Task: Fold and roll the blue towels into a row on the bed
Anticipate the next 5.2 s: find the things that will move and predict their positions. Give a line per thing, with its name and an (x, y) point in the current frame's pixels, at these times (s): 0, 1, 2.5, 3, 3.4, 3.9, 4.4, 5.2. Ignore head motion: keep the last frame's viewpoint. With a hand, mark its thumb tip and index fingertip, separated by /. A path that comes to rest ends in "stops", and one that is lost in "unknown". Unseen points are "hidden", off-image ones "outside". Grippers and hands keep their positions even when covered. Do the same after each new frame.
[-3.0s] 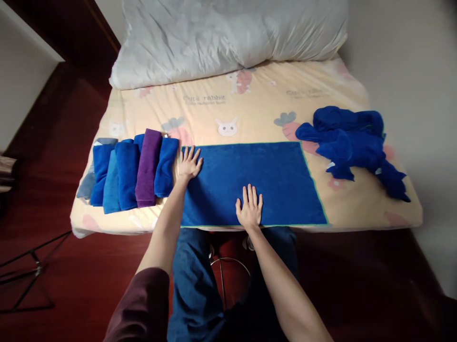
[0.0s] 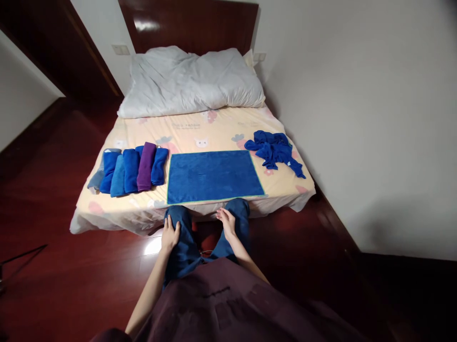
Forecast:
blue towel with green trim: (213, 176) (213, 176) (215, 175) (215, 174) (215, 175) (219, 170) (228, 161) (221, 142)
left hand: (178, 223)/(169, 216) (177, 222)/(174, 220) (214, 153)/(213, 153) (215, 152)/(213, 152) (213, 149)/(213, 148) (212, 141)/(212, 139) (200, 122)/(197, 119) (160, 105)/(153, 99)
right hand: (221, 211)/(220, 209) (217, 199)/(216, 200) (215, 201)/(215, 200) (217, 199)/(216, 200) (219, 201)/(216, 203) (224, 197)/(221, 204) (266, 170)/(262, 175) (293, 121)/(295, 117)

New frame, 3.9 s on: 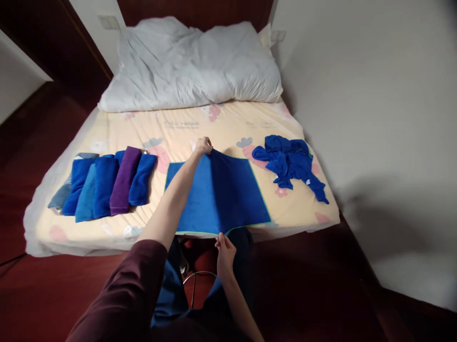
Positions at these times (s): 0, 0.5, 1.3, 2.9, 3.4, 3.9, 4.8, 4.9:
blue towel with green trim: (216, 192) (228, 195) (210, 206) (199, 188) (201, 193) (201, 204) stops
left hand: (210, 149)/(211, 146) (188, 133)/(184, 128) (49, 131)/(60, 108) (163, 212)/(159, 205) (161, 218)/(157, 209) (162, 225)/(158, 214) (168, 174)/(168, 174) (168, 174)/(168, 174)
right hand: (220, 234)/(216, 240) (286, 219)/(276, 217) (392, 184)/(375, 158) (232, 209)/(238, 210) (239, 216)/(247, 217) (237, 215)/(242, 214) (232, 172)/(234, 175) (233, 172)/(233, 175)

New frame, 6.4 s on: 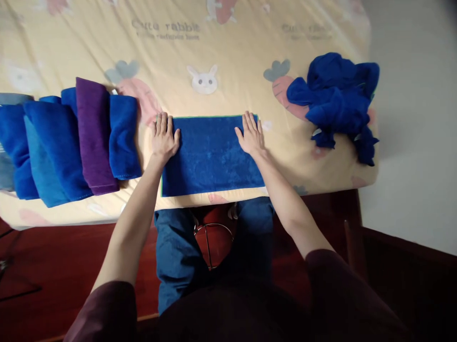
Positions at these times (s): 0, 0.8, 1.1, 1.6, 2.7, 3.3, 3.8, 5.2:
blue towel with green trim: (211, 155) (211, 155) (211, 155) (211, 155) (210, 165) stops
left hand: (181, 131)/(173, 116) (174, 199)/(165, 182) (172, 226)/(167, 211) (173, 212)/(175, 199) (160, 211)/(166, 200) (164, 203)/(167, 196) (160, 200)/(162, 196) (162, 193)/(160, 190)
right hand: (237, 129)/(244, 114) (262, 190)/(264, 175) (253, 206)/(246, 199) (257, 199)/(252, 188) (262, 195)/(255, 187) (260, 191)/(253, 184) (265, 187)/(259, 182) (261, 180)/(259, 179)

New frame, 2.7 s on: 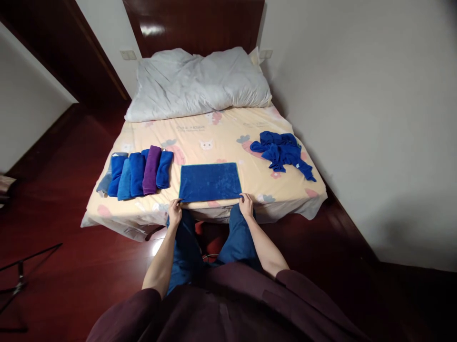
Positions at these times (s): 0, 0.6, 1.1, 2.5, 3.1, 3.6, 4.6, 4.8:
left hand: (178, 206)/(182, 200) (181, 201)/(183, 199) (180, 199)/(180, 199) (181, 196)/(180, 195) (186, 208)/(188, 196) (184, 203)/(186, 194) (177, 200)/(178, 200) (178, 199)/(179, 199)

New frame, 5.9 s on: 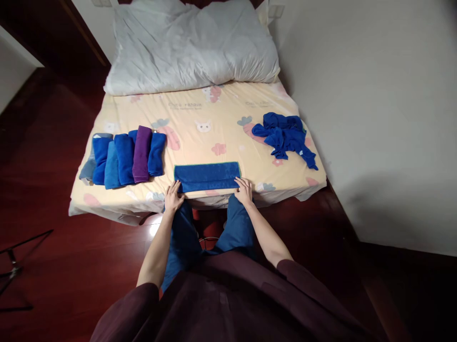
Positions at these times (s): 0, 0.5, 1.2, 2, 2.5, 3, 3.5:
blue towel with green trim: (207, 177) (207, 180) (207, 181) (207, 181) (208, 186) (207, 181) (208, 180)
left hand: (182, 195)/(182, 181) (173, 197)/(179, 187) (173, 188)/(172, 187) (180, 192)/(183, 182) (173, 196)/(182, 188) (176, 183)/(174, 178) (177, 181)/(176, 173)
right hand: (238, 189)/(234, 179) (242, 190)/(236, 182) (241, 182)/(242, 184) (237, 189)/(233, 181) (243, 189)/(235, 184) (239, 178)/(240, 178) (239, 178)/(240, 169)

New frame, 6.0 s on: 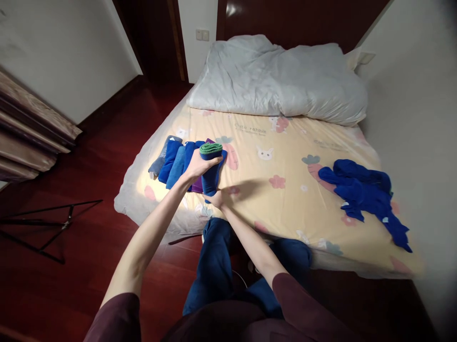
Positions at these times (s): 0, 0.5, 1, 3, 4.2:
left hand: (223, 158)/(218, 156) (218, 150)/(205, 132) (223, 199)/(226, 197) (255, 214)/(255, 212) (258, 303)/(265, 293)
right hand: (201, 195)/(206, 190) (202, 195)/(209, 189) (257, 240)/(258, 235) unknown

